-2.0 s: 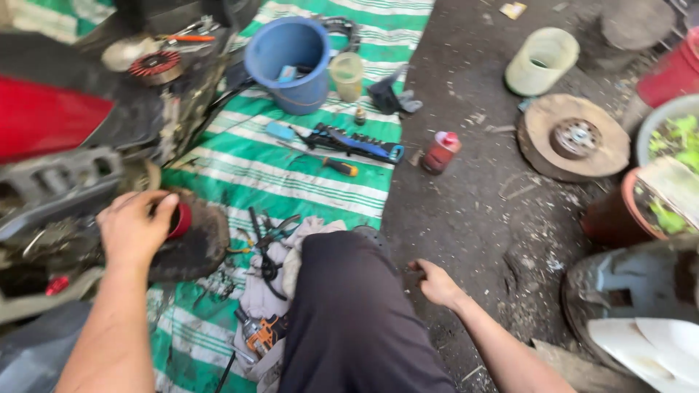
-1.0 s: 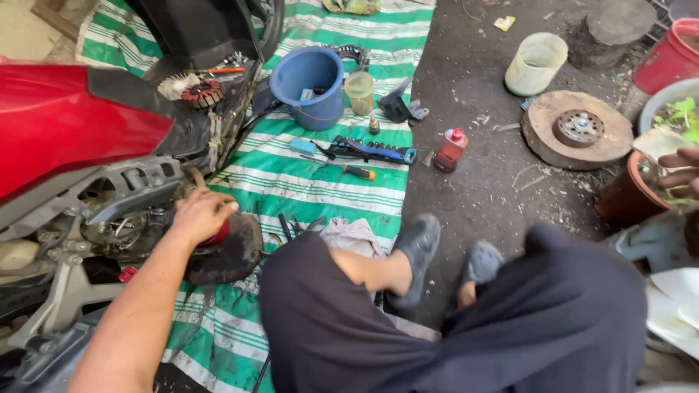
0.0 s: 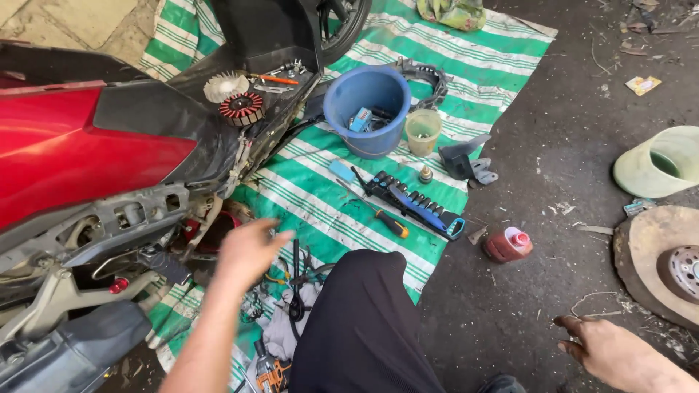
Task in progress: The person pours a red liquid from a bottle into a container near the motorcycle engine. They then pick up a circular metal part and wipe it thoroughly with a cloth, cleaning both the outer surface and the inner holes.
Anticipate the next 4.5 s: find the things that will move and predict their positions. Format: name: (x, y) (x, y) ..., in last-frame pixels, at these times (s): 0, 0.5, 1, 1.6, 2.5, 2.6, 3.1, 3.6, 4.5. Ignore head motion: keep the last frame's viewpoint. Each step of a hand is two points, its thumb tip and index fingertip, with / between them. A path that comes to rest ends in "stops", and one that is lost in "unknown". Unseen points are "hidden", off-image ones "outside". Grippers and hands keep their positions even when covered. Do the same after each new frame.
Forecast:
round metal flywheel rotor: (684, 273) (684, 273) (684, 273) (684, 273) (692, 260) (692, 259) (692, 260) (685, 169) (458, 310)
left hand: (291, 238)/(272, 224) (495, 268)/(488, 270) (488, 294)/(513, 250) (469, 299)/(489, 270) (438, 292)/(463, 289) (439, 293)/(463, 291) (452, 319)/(472, 288) (382, 190)/(382, 155) (331, 331)/(322, 310)
right hand: (567, 345)/(561, 326) (589, 371)/(587, 351) (592, 369)/(590, 354) (584, 359)/(585, 342) (653, 264)/outside (652, 264)/outside (654, 260)/(696, 265) (646, 203)/outside (440, 368)/(455, 313)

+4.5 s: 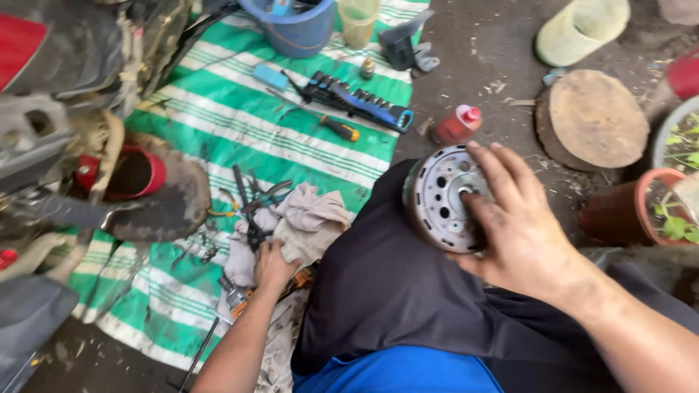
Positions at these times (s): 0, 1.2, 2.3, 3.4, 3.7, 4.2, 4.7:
round metal flywheel rotor: (453, 199) (438, 197) (420, 204) (556, 138) (540, 113) (536, 116) (546, 142)
off-white wiping cloth: (304, 240) (235, 206) (596, 196) (563, 180) (553, 171) (639, 114) (600, 111)
left hand: (298, 260)/(283, 242) (197, 182)/(206, 180) (341, 162)/(351, 164) (593, 209)/(575, 119) (562, 154)/(565, 87) (538, 158)/(562, 100) (549, 181)/(578, 132)
right hand: (457, 255)/(466, 197) (429, 269)/(454, 191) (621, 190)/(613, 171) (587, 163)/(572, 159) (606, 140)/(596, 137) (615, 168)/(614, 153) (613, 98)/(582, 81)

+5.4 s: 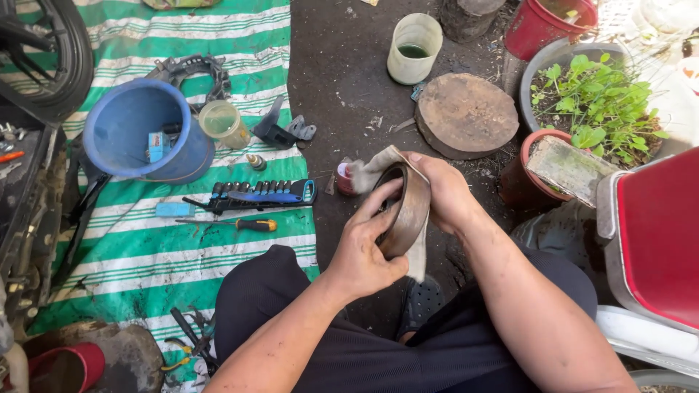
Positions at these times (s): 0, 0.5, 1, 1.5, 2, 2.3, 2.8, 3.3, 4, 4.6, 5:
round metal flywheel rotor: (401, 211) (416, 217) (408, 223) (396, 221) (399, 217) (397, 225) (402, 205) (392, 212) (400, 208) (395, 219) (400, 218)
off-white wiping cloth: (388, 169) (399, 176) (403, 161) (391, 163) (419, 215) (402, 164) (376, 164) (413, 163) (418, 237) (403, 173) (398, 186)
left hand: (403, 255)/(418, 199) (407, 265)/(423, 221) (404, 263)/(406, 227) (400, 251)/(406, 213) (419, 265)/(396, 226) (405, 251)/(407, 218) (410, 244)/(413, 211) (406, 253)/(408, 211) (421, 255)/(416, 204) (404, 260)/(420, 212) (401, 252)/(412, 214)
right hand: (414, 155)/(395, 160) (419, 168)/(394, 173) (429, 183)/(403, 175) (413, 184)/(392, 182) (424, 178)/(401, 177) (420, 186)/(397, 174) (416, 164)/(400, 155) (415, 182)/(395, 179) (414, 182)/(406, 174) (417, 194)/(396, 184) (414, 178)/(393, 178)

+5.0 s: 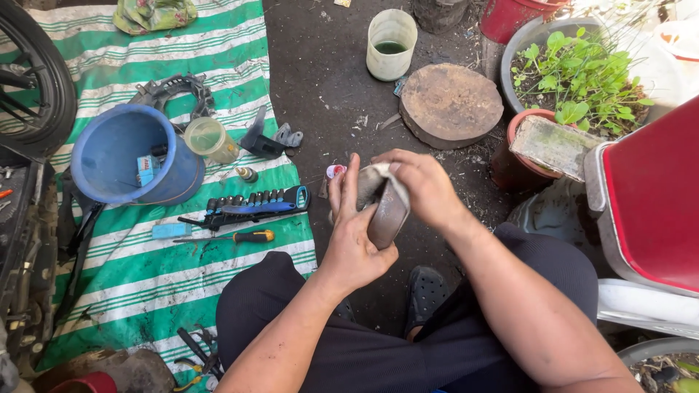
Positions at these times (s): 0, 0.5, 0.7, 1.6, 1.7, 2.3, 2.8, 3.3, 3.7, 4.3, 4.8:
round metal flywheel rotor: (386, 212) (369, 221) (390, 205) (375, 217) (381, 210) (381, 204) (378, 208) (374, 194) (377, 180) (333, 194) (294, 194)
off-white wiping cloth: (378, 180) (376, 162) (372, 184) (381, 164) (376, 170) (413, 223) (400, 220) (391, 238) (410, 218) (413, 219) (485, 168)
left hand: (390, 245)/(396, 206) (399, 239)/(390, 192) (401, 244)/(397, 207) (400, 241)/(396, 189) (397, 242)/(400, 195) (394, 249)/(391, 190) (390, 254)/(398, 196) (366, 224)/(350, 139) (352, 195)/(305, 161) (265, 189)/(318, 154) (239, 215)/(270, 136)
right hand: (392, 170)/(373, 173) (367, 203)/(352, 191) (399, 154)/(379, 154) (380, 194)/(361, 189) (389, 170)/(369, 169) (401, 158)/(380, 161) (398, 152)/(375, 162) (437, 156)/(399, 161) (439, 142)/(410, 160) (459, 167)/(432, 175) (513, 128)/(472, 129)

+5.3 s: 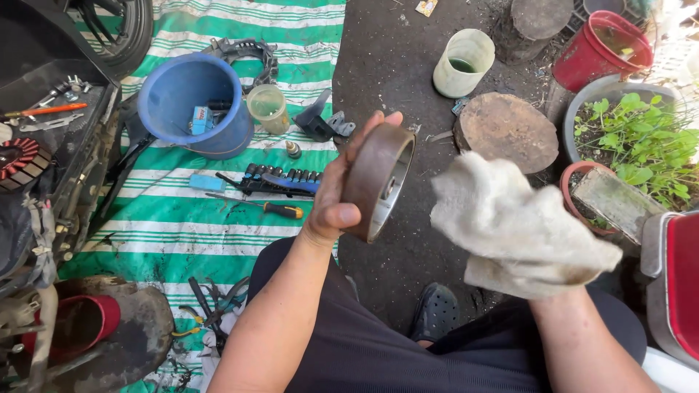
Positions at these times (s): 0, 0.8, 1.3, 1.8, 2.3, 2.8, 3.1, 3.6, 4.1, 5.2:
round metal flywheel rotor: (378, 182) (408, 191) (399, 177) (403, 172) (405, 186) (401, 188) (397, 162) (401, 176) (409, 172) (399, 176)
off-white wiping cloth: (516, 229) (399, 241) (427, 197) (399, 218) (439, 177) (421, 193) (423, 195) (424, 179) (399, 224) (408, 210)
left hand: (355, 221)/(379, 113) (384, 226)/(424, 131) (354, 151)/(404, 119) (388, 191)/(394, 114) (381, 189)/(419, 123) (384, 168)/(413, 130) (359, 183)/(390, 129) (391, 177)/(384, 123) (409, 182)/(393, 119) (390, 176)/(387, 124)
right hand: (484, 181)/(485, 193) (378, 261)/(374, 230) (404, 223)/(400, 210) (394, 230)/(394, 219) (439, 209)/(422, 196) (419, 219)/(405, 206) (415, 216)/(413, 205) (420, 205)/(411, 194) (406, 225)/(404, 217) (404, 227)/(404, 222)

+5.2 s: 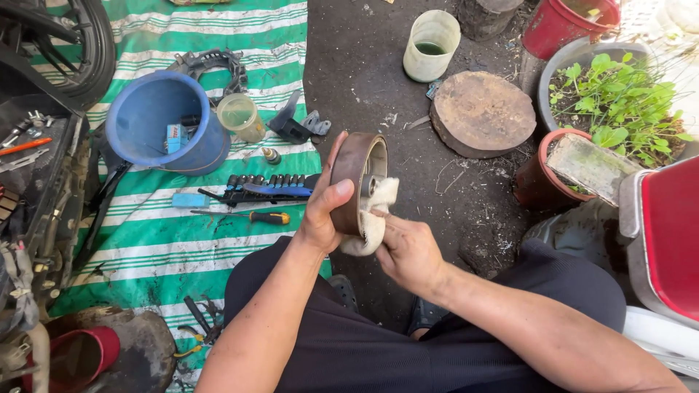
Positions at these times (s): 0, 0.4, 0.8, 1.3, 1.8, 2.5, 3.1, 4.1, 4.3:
round metal flywheel rotor: (358, 183) (359, 179) (371, 180) (352, 178) (325, 178) (320, 176) (354, 193) (363, 179) (359, 175)
off-white wiping cloth: (374, 216) (374, 217) (370, 238) (382, 192) (419, 194) (435, 184) (356, 249) (373, 218) (383, 213)
left hand: (345, 186)/(341, 132) (343, 175)/(341, 133) (381, 204)/(343, 127) (334, 184)/(342, 126) (306, 240)/(312, 108) (301, 232)/(311, 108) (336, 264)/(350, 125) (346, 191)/(356, 117) (332, 174)/(348, 116)
right hand: (371, 234)/(372, 228) (369, 228)/(373, 221) (371, 236)/(375, 239) (392, 209)/(381, 200) (462, 175)/(428, 166) (463, 170)/(440, 162) (352, 243)/(348, 233) (362, 222)/(361, 207) (356, 227)/(355, 216)

